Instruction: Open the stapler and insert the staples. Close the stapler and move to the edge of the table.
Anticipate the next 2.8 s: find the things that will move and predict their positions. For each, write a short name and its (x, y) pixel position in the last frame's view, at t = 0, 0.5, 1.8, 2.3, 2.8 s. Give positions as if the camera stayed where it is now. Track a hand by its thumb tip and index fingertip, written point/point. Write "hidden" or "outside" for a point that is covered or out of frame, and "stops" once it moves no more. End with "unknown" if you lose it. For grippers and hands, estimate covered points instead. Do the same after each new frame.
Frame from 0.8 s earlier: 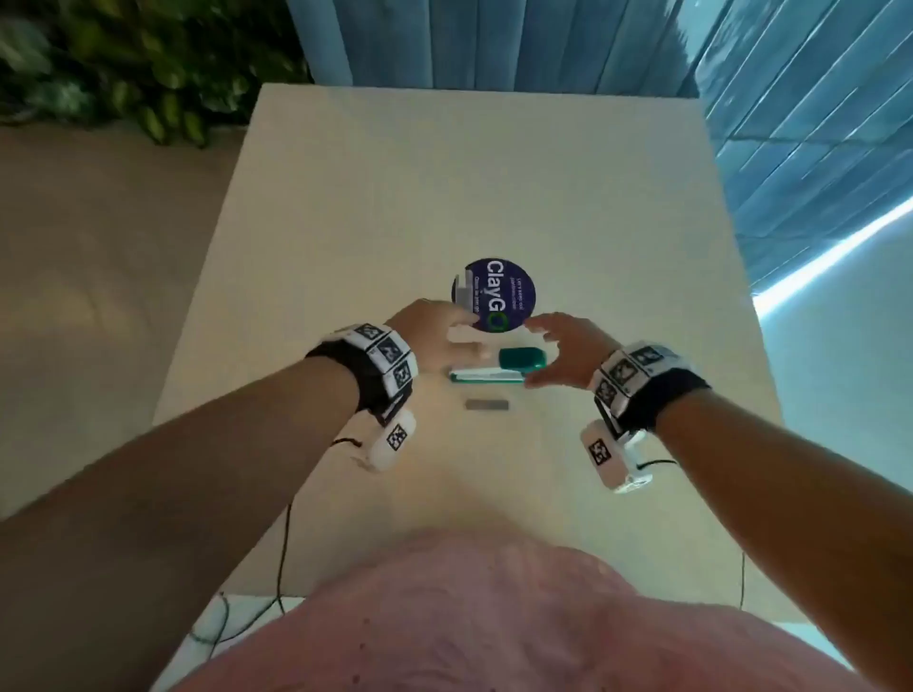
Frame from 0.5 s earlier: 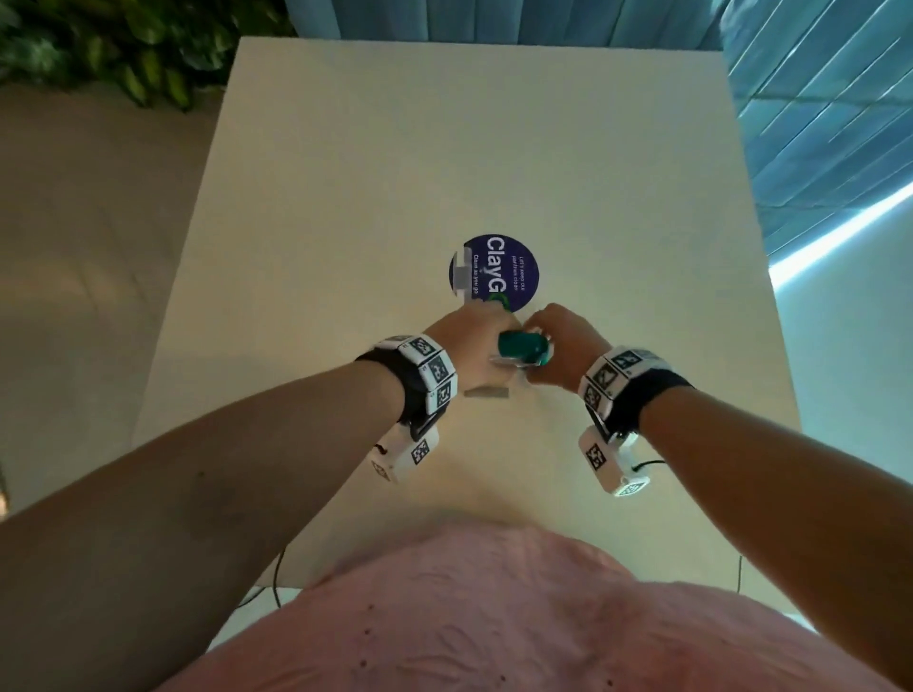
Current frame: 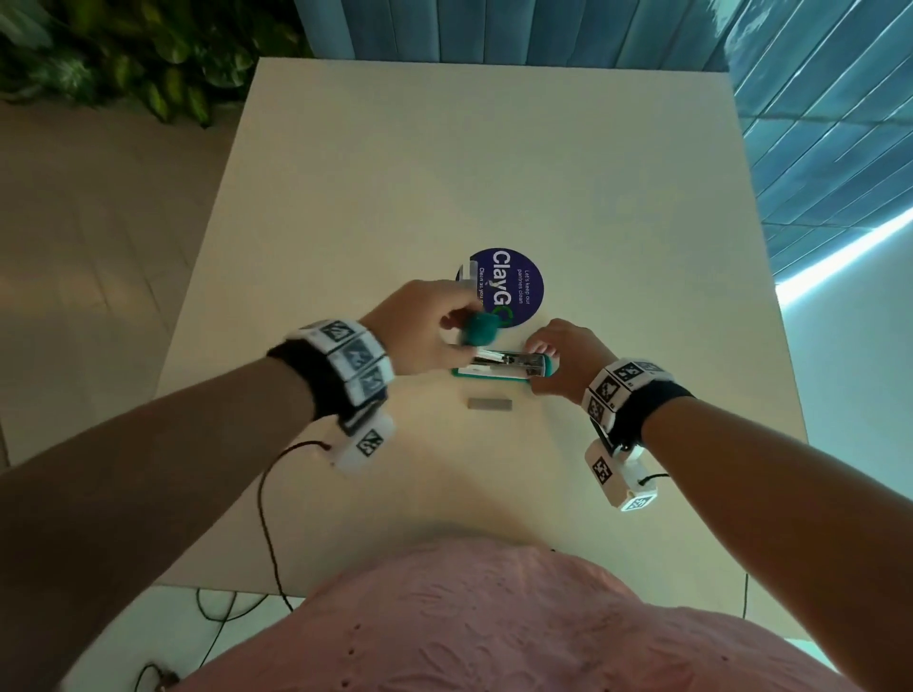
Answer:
teal and white stapler: (499, 357) (463, 361) stops
strip of staples: (489, 404) (489, 404) (516, 363) (516, 363) hidden
left hand: (473, 355)/(478, 328) (393, 372)/(397, 357) (390, 376)/(393, 352) (390, 376)/(392, 352) (381, 374)/(387, 347)
right hand: (532, 386)/(528, 356) (532, 386)/(526, 357) (507, 358)/(502, 359) (507, 357)/(496, 357) (532, 385)/(530, 354)

